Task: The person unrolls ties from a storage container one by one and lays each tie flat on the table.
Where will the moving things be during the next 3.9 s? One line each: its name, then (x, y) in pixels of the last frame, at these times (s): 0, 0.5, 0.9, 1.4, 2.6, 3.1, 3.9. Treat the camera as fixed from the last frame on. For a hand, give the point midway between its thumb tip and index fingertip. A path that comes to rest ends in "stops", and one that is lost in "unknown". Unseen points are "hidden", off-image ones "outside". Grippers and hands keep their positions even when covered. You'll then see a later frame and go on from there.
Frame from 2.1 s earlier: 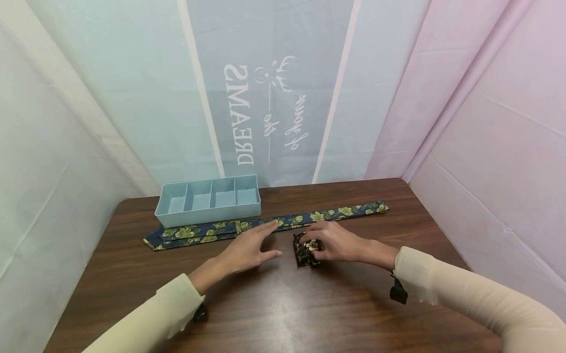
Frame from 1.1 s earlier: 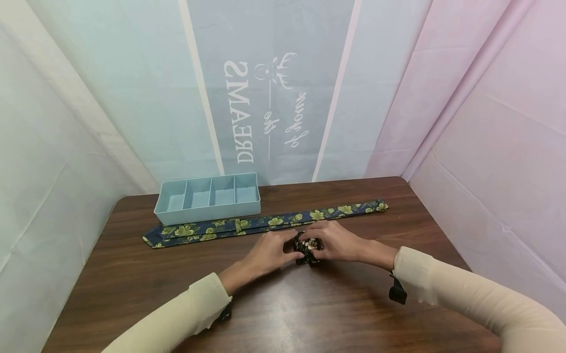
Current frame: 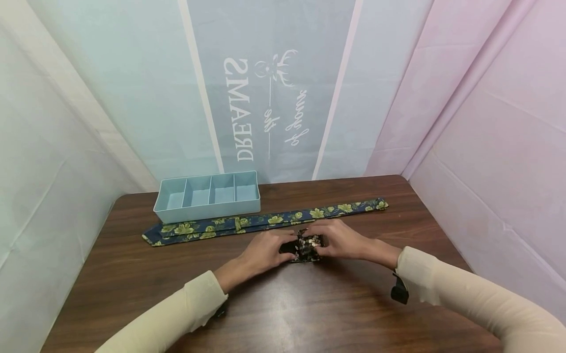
brown floral necktie: (305, 248) (308, 247) (310, 247) (309, 247) (313, 246) (317, 245) (319, 246)
left hand: (301, 248) (301, 256) (301, 257) (300, 257) (300, 255) (317, 247) (318, 251)
right hand: (313, 244) (316, 244) (322, 245) (318, 244) (340, 237) (332, 239) (332, 237)

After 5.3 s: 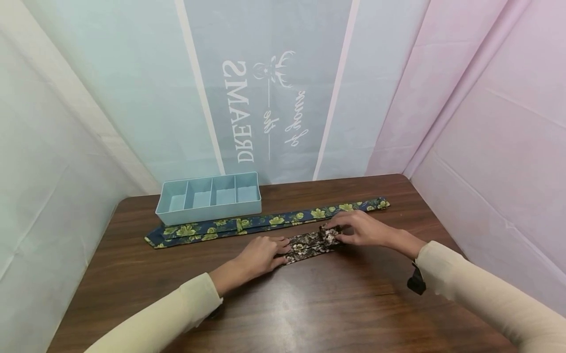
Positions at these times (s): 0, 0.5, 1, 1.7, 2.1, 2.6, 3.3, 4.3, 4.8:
left hand: (293, 256) (288, 256) (302, 249) (321, 249) (321, 249) (319, 249) (314, 251) (305, 251) (304, 252)
right hand: (335, 234) (341, 231) (335, 232) (334, 232) (333, 233) (341, 234) (341, 234) (349, 229) (350, 231)

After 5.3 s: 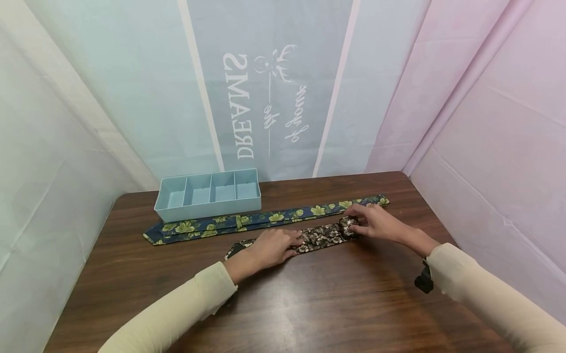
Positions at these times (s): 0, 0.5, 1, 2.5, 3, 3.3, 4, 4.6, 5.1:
brown floral necktie: (304, 239) (317, 237) (327, 234) (319, 236) (315, 237) (315, 236) (325, 234) stops
left hand: (305, 249) (322, 244) (331, 241) (322, 242) (317, 244) (316, 244) (326, 243) stops
right hand: (352, 223) (350, 224) (352, 225) (363, 222) (365, 224) (371, 222) (375, 218) (375, 216) (375, 221)

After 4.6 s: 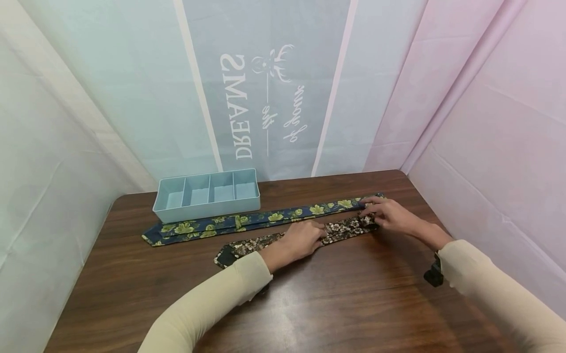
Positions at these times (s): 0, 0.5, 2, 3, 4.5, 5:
brown floral necktie: (325, 233) (325, 233) (319, 234) (327, 234) (316, 236) (314, 235)
left hand: (330, 241) (328, 242) (322, 243) (329, 242) (318, 244) (315, 246)

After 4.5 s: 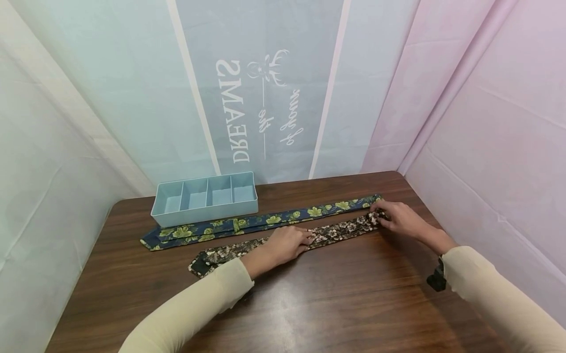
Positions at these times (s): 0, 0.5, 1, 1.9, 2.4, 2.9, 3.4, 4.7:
left hand: (315, 246) (312, 247) (307, 249) (316, 242) (315, 244) (313, 244) (306, 246) (303, 246)

